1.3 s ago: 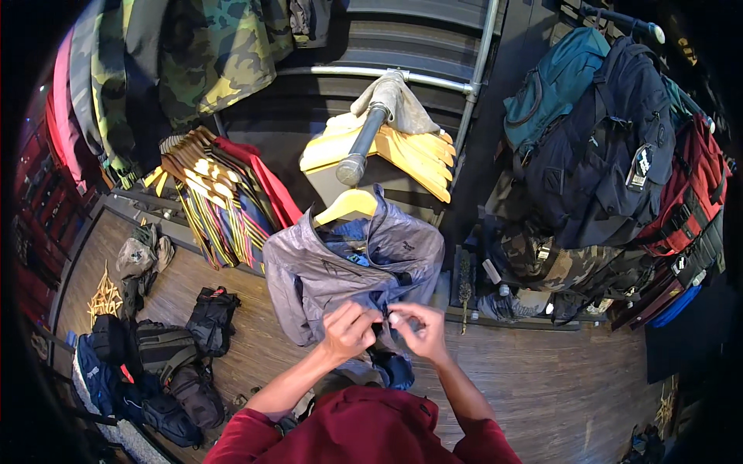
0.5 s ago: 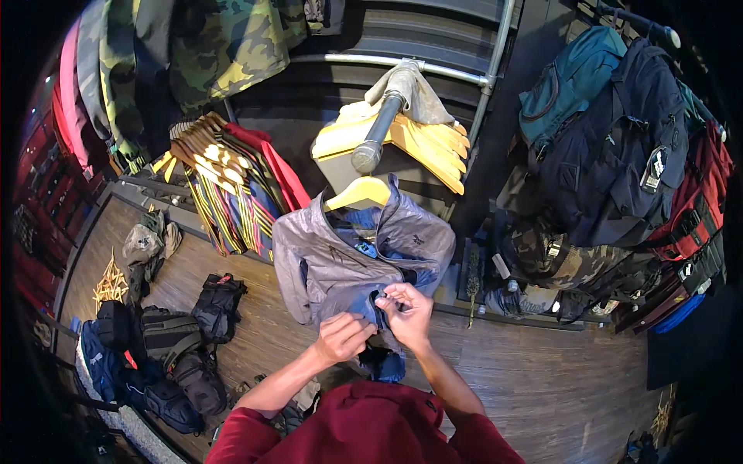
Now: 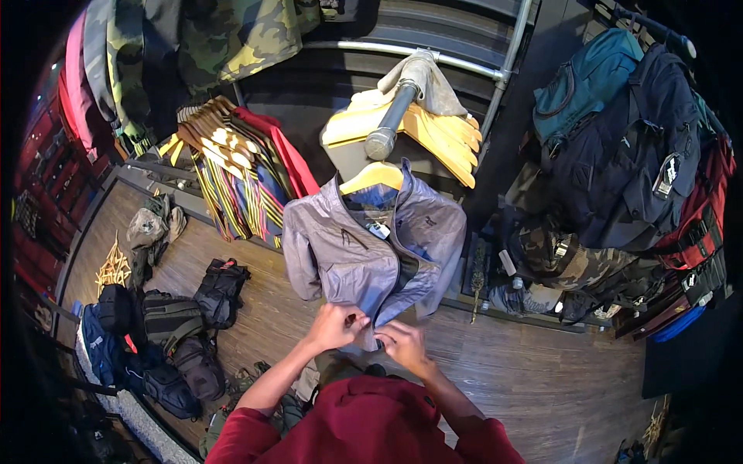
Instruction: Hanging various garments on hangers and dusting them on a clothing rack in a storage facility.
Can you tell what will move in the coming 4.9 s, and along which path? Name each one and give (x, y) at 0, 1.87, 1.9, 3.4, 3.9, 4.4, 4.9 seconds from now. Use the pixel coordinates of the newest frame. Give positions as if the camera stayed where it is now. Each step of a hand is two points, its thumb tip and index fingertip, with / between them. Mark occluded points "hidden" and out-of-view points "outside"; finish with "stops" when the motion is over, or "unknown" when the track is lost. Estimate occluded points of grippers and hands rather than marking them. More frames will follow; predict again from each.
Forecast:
purple-gray hooded zip jacket: (374, 249) (372, 259) (373, 258) (376, 260) (379, 249) (391, 265) (378, 249)
left hand: (368, 325)/(363, 319) (357, 338)/(368, 327) (356, 341)/(366, 330) (364, 354)/(357, 352) (381, 368)/(376, 367) (384, 336)/(370, 336) (379, 293)/(375, 294)
right hand: (379, 335)/(379, 330) (398, 278)/(402, 275) (400, 278)/(404, 275) (364, 350)/(364, 357) (380, 360)/(380, 368) (396, 295)/(390, 302) (393, 251)/(384, 255)

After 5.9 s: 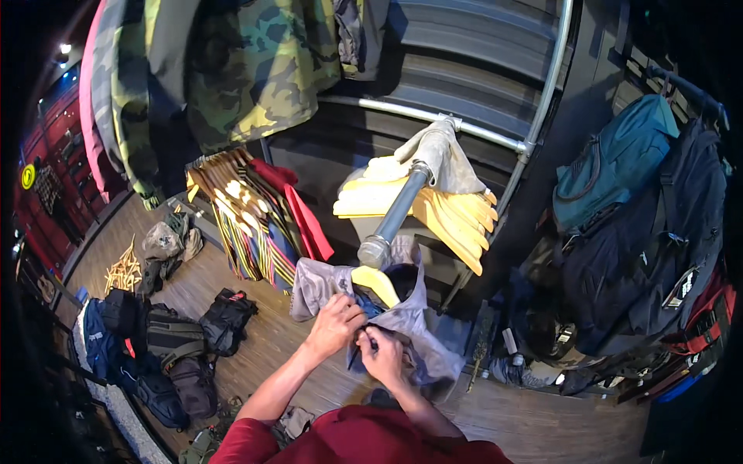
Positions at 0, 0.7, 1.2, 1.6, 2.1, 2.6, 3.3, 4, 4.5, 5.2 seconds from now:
purple-gray hooded zip jacket: (389, 325) (377, 323) (363, 322) (358, 312) (363, 304) (362, 310) (351, 322) (344, 312) (343, 313) (362, 316)
left hand: (358, 327)/(362, 317) (352, 265)/(338, 261) (347, 274)/(343, 262) (343, 253)/(342, 243) (333, 255)/(353, 242) (339, 249)/(336, 241) (345, 300)/(348, 290) (308, 287)/(306, 281) (306, 275)/(303, 277) (324, 278)/(324, 264)
right hand: (361, 334)/(363, 331) (404, 292)/(424, 296) (435, 291)/(438, 284) (439, 280)/(447, 266) (430, 290)/(429, 268) (420, 295)/(428, 276) (355, 312)/(366, 299) (340, 301)/(350, 294) (350, 294)/(359, 292) (377, 321)/(391, 300)

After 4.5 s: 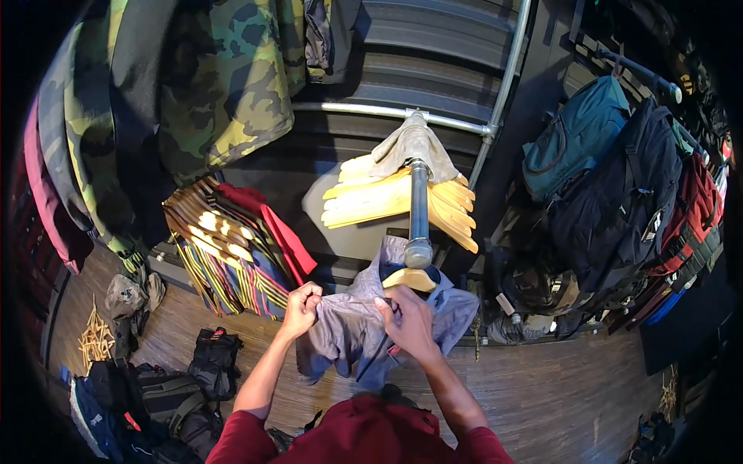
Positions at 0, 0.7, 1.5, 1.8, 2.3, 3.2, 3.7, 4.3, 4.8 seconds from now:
purple-gray hooded zip jacket: (374, 322) (396, 319) (384, 319) (390, 318) (403, 316) (383, 312) (406, 321) (412, 320) (420, 330)
feather duster with yellow handle: (478, 327) (478, 327) (478, 327) (478, 327) (478, 327) (469, 318) (473, 296) (480, 303) (455, 295)
left hand: (317, 297)/(315, 300) (346, 295)/(345, 281) (368, 300)/(366, 281) (369, 301)/(367, 278) (468, 361)/(476, 345) (460, 372)/(464, 366) (463, 354)/(468, 345) (380, 315)/(370, 301) (401, 315)/(392, 305)
right hand: (383, 303)/(390, 298) (410, 320)/(418, 297) (429, 314)/(436, 285) (435, 318)/(451, 286) (482, 349)/(498, 337) (465, 348)/(467, 350) (474, 347)/(475, 353) (450, 370)/(442, 375) (404, 367)/(398, 369)

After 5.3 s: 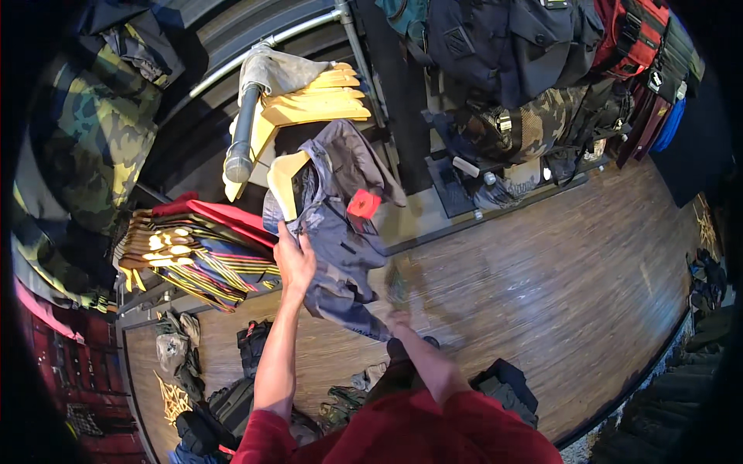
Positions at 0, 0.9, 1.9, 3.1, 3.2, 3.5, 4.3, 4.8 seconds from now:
purple-gray hooded zip jacket: (334, 232) (304, 270) (307, 253) (293, 274) (295, 273) (309, 258) (302, 278) (309, 263)
light wooden hanger: (282, 174) (239, 217) (244, 208) (246, 217) (248, 217) (257, 212) (243, 219) (240, 220)
feather duster with yellow handle: (397, 284) (382, 283) (320, 264) (409, 229) (410, 218) (370, 146) (327, 207) (282, 255)
left hand: (291, 236)/(283, 235) (264, 258)/(253, 250) (258, 261)/(245, 247) (232, 257)/(227, 238) (234, 254)/(229, 235) (240, 238)/(244, 222) (277, 271)/(244, 244) (279, 265)/(241, 250)
right hand: (375, 320)/(379, 318) (371, 308)/(369, 315) (338, 319)/(338, 321) (418, 284)/(420, 296) (421, 280)/(423, 291) (387, 248)/(390, 234) (343, 306)/(347, 310) (322, 335)/(326, 333)

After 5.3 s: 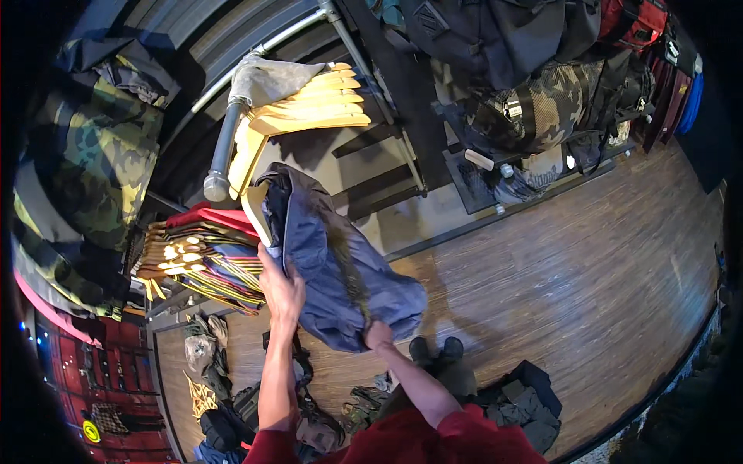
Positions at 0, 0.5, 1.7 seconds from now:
purple-gray hooded zip jacket: (334, 267) (339, 245) (346, 243)
light wooden hanger: (253, 205) (264, 196) (263, 193)
feather duster with yellow handle: (346, 264) (340, 239) (358, 243)
left hand: (288, 260)/(260, 241) (297, 250)/(272, 229) (297, 254)/(275, 233)
right hand: (369, 323)/(370, 326) (363, 301)/(364, 304) (390, 289)/(389, 291)

